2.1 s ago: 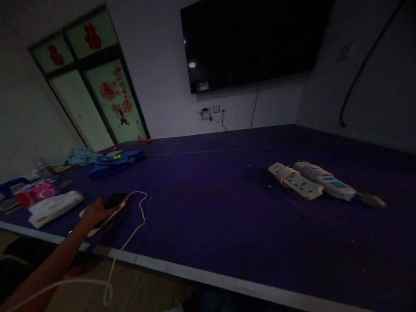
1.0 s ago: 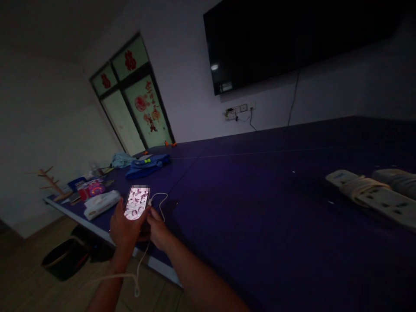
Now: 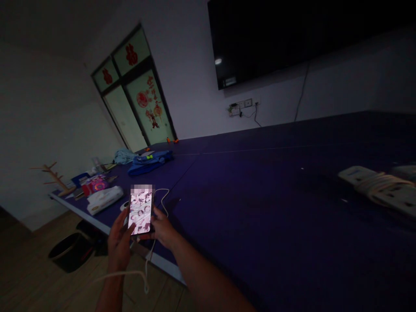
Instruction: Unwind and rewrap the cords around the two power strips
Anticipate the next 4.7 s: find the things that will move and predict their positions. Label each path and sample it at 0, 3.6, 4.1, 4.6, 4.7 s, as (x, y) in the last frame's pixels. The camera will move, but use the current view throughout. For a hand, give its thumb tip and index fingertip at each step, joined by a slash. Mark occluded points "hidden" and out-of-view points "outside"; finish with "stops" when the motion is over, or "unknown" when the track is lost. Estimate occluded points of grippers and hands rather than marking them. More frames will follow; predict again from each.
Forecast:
black smartphone: (140, 211) (150, 205) stops
right hand: (147, 216)/(146, 205) (160, 207)/(156, 202) (158, 207)/(153, 204) stops

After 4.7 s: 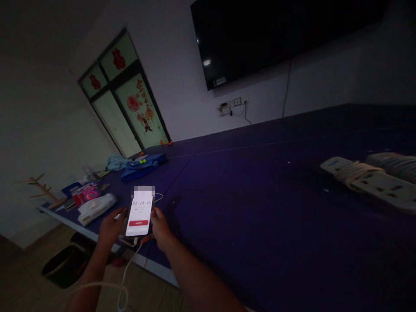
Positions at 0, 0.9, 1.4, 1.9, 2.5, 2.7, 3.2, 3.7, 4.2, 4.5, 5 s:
left hand: (127, 211)/(127, 211) (130, 217)/(130, 214) (139, 229)/(132, 216) (138, 228)/(131, 215) (135, 229)/(128, 217) (137, 229)/(128, 216) (140, 232)/(128, 217) stops

